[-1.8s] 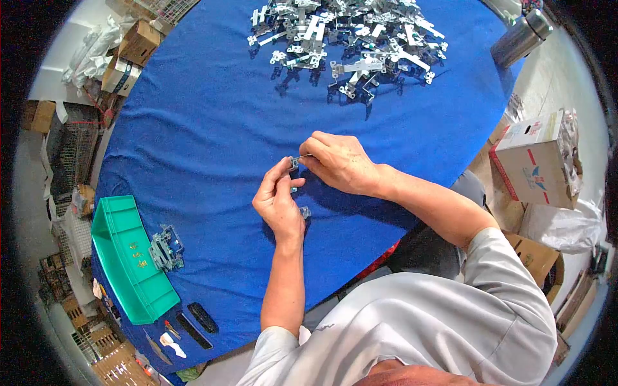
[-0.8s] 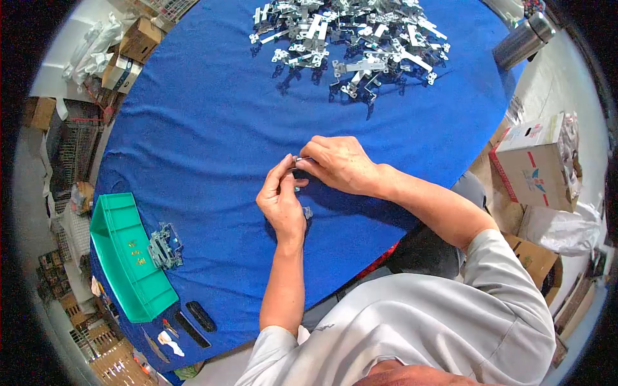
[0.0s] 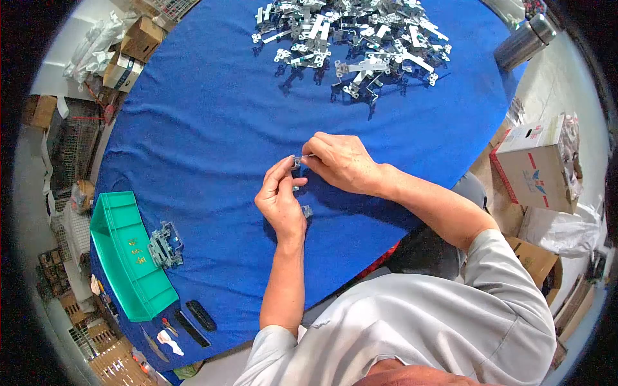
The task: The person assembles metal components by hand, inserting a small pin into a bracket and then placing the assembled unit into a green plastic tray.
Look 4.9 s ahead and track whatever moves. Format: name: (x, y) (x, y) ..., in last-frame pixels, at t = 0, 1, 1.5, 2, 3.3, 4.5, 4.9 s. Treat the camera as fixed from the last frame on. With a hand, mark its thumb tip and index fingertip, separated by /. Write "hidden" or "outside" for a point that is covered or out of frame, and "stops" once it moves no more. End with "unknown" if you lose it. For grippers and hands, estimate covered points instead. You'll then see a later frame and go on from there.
silver metal bracket: (296, 186) (287, 168) (291, 188) (297, 185) stops
left hand: (288, 170)/(291, 158) (274, 170)/(262, 148) (277, 166)/(281, 152) (289, 165)/(282, 154) (293, 166)/(289, 155) stops

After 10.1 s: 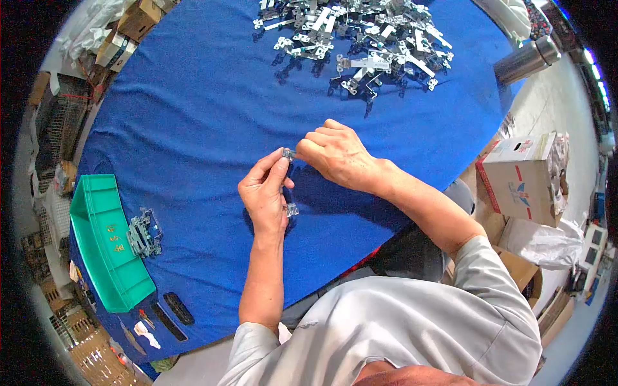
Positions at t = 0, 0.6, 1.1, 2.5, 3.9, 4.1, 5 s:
right hand: (307, 161)/(308, 156) (297, 152)/(318, 153) (301, 145)/(310, 166) (300, 152)/(313, 150) stops

